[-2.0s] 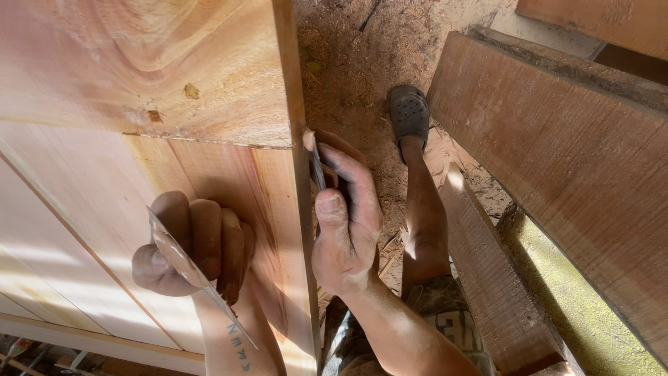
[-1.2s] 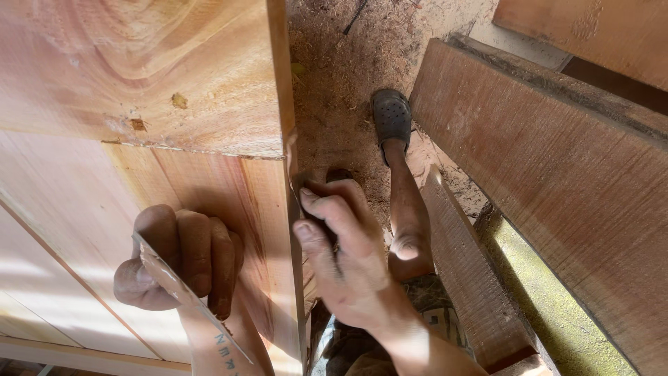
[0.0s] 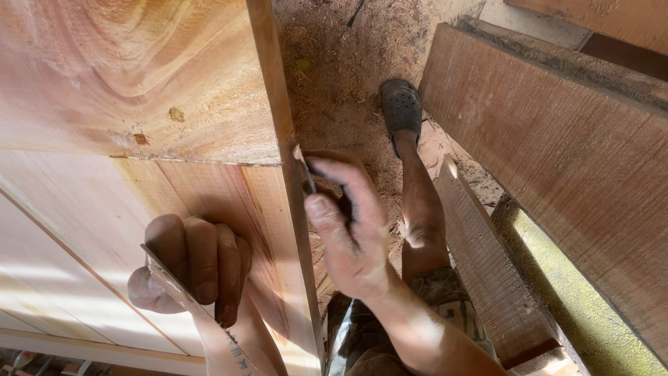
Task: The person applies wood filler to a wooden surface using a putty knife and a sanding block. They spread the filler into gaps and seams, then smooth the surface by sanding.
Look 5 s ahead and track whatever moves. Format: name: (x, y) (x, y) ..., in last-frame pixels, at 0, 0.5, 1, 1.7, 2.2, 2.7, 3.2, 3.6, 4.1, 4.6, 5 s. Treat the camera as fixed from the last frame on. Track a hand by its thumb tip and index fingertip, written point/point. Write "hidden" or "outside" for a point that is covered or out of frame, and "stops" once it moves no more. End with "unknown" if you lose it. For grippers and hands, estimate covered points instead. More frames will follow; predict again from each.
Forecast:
square metal putty scraper: (190, 300) (188, 302) (181, 299) (176, 300) (171, 303) (177, 302) (177, 304) (229, 259) (135, 361) (128, 227) (123, 224)
square metal putty scraper: (308, 178) (326, 183) (313, 205) (313, 172) (325, 202) (314, 172) (314, 217) (373, 260) (185, 363) (173, 222) (193, 145)
left hand: (155, 288)/(176, 279) (154, 292)/(177, 282) (151, 290)/(174, 277) (155, 297)/(177, 283) (147, 300)/(173, 283) (145, 299)/(171, 281) (145, 301)/(171, 279) (188, 277)/(210, 247) outside/(170, 355) (110, 250)/(134, 222) (109, 245)/(132, 217)
right hand: (310, 197)/(307, 170) (338, 191)/(329, 187) (322, 223)/(320, 229) (307, 206)/(302, 162) (327, 220)/(318, 191) (319, 195)/(314, 164) (311, 248)/(304, 211) (379, 289)/(358, 240) outside/(177, 356) (178, 262)/(189, 213) (196, 176)/(204, 135)

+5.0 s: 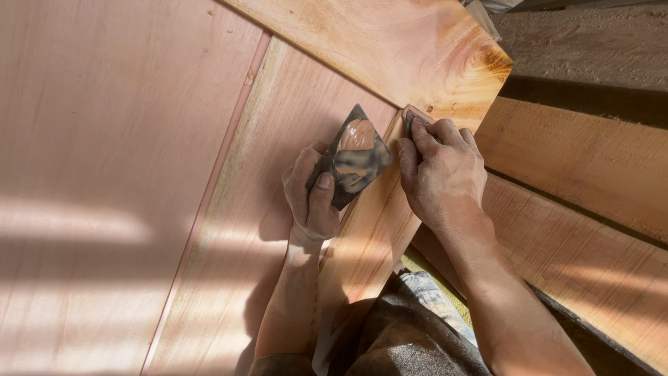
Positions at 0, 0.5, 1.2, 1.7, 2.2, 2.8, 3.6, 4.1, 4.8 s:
square metal putty scraper: (352, 159) (353, 163) (350, 161) (360, 157) (364, 156) (348, 154) (313, 117) (389, 203) (410, 181)
square metal putty scraper: (414, 125) (454, 136) (452, 172) (457, 157) (442, 151) (423, 166) (499, 42) (423, 40) (394, 19)
left hand: (324, 174)/(321, 162) (330, 172)/(325, 180) (328, 172)/(329, 171) (338, 166)/(334, 171) (340, 165)/(339, 172) (322, 169)/(309, 143) (291, 146)/(269, 136) (404, 234)/(381, 218) (424, 209)/(408, 196)
right hand: (405, 143)/(416, 123) (445, 152)/(451, 136) (449, 175)/(455, 158) (463, 124)/(460, 157) (439, 112)/(439, 145) (422, 168)/(417, 166) (529, 83)/(503, 57) (472, 42)/(443, 55) (431, 37)/(397, 37)

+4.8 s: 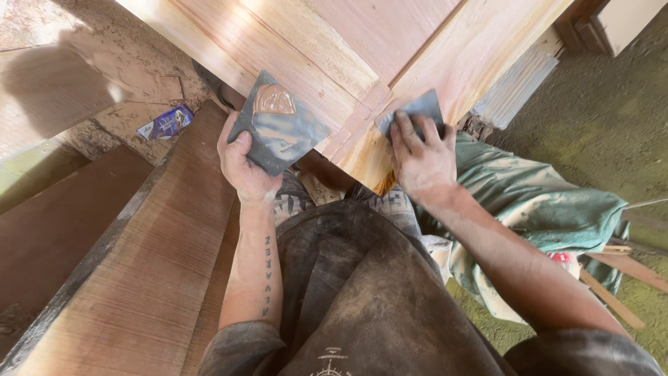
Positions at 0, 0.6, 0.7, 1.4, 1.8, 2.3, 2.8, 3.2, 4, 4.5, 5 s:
square metal putty scraper: (277, 123) (292, 119) (287, 123) (285, 132) (275, 134) (364, 113) (510, 59) outside outside outside outside
square metal putty scraper: (411, 117) (394, 147) (403, 148) (399, 129) (384, 180) (509, 224) (606, 221) outside outside outside outside
left hand: (239, 136)/(253, 122) (254, 134)/(269, 127) (250, 136)/(264, 128) (248, 146)/(262, 134) (241, 148)/(254, 127) (340, 101)/(352, 76) (493, 43)/(512, 26) outside outside outside outside
right hand: (391, 147)/(397, 121) (380, 170)/(380, 149) (382, 166)/(380, 142) (392, 138)/(393, 120) (375, 187)/(375, 179) (566, 224)/(514, 200) (664, 239)/(638, 205) outside outside outside outside

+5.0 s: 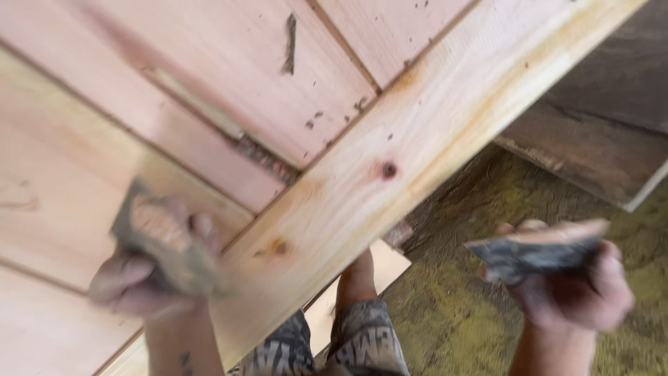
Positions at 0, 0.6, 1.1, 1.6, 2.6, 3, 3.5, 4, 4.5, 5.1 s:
square metal putty scraper: (165, 240) (290, 283) (265, 264) (271, 263) (277, 272) (256, 279) (269, 284) (265, 287) (206, 318) (130, 348)
square metal putty scraper: (538, 252) (415, 157) (425, 152) (397, 232) (400, 171) (428, 175) (454, 133) (371, 294) (292, 366) outside
left hand: (133, 263)/(155, 202) (266, 309)/(275, 251) (237, 305)/(218, 248) (244, 286)/(232, 233) (245, 300)/(261, 266) (220, 308)/(240, 261) (237, 317)/(259, 273) (242, 309)/(244, 274) (160, 345)/(154, 261) outside/(58, 318)
right hand: (609, 257)/(561, 232) (387, 195)/(394, 169) (416, 174)/(427, 168) (445, 235)/(411, 213) (390, 191)/(406, 173) (411, 208)/(408, 186) (456, 152)/(450, 131) (413, 281)/(363, 242) outside/(294, 326) outside/(281, 368)

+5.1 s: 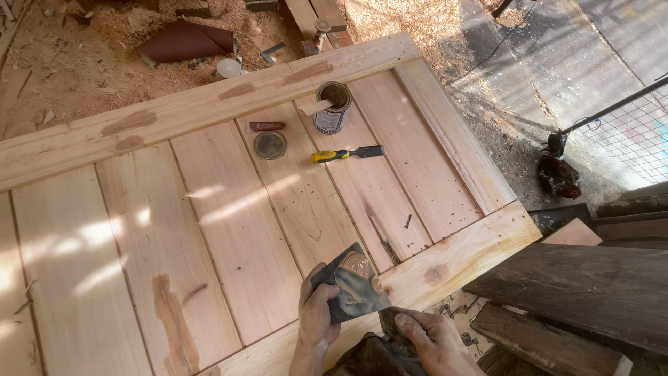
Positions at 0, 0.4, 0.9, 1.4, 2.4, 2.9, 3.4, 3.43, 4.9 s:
square metal putty scraper: (351, 284) (352, 285) (395, 305) (371, 293) (409, 345) (419, 332) (398, 306) (398, 300) (399, 275)
square metal putty scraper: (397, 324) (399, 335) (422, 295) (431, 340) (449, 311) (437, 315) (424, 338) (422, 345) (446, 303)
left hand: (334, 288)/(333, 268) (339, 287)/(340, 267) (376, 295)/(393, 282) (348, 282)/(365, 265) (394, 318)/(405, 310) (407, 291)/(422, 309) (393, 283)/(399, 288) (392, 276)/(400, 284) (380, 270)/(381, 252)
right hand: (402, 318)/(396, 314) (405, 325)/(401, 331) (433, 255)/(411, 262) (426, 309)/(423, 313) (439, 292)/(449, 275) (430, 295)/(436, 288) (414, 319)/(423, 318) (419, 321)/(427, 319) (452, 320)/(446, 314)

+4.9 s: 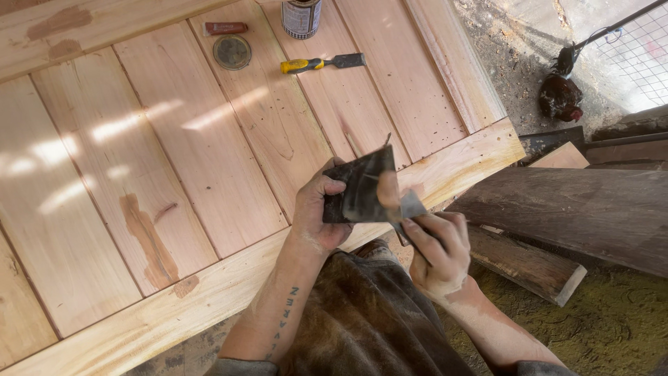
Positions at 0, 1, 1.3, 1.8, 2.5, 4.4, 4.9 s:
square metal putty scraper: (361, 188) (343, 187) (362, 209) (362, 212) (315, 189) hidden (329, 236)
square metal putty scraper: (407, 214) (460, 221) (430, 212) (407, 242) (485, 130) (406, 102) (373, 162)
left hand: (341, 182)/(344, 164) (322, 171)/(329, 155) (348, 191)/(357, 178) (351, 193)/(352, 190) (308, 202)/(303, 184) (330, 250)/(331, 243) (323, 258)/(321, 249)
right hand: (412, 230)/(405, 224) (460, 206)/(463, 198) (425, 199)/(433, 180) (402, 236)/(407, 221) (499, 120)/(489, 100) (408, 82)/(403, 94) (390, 174)/(378, 169)

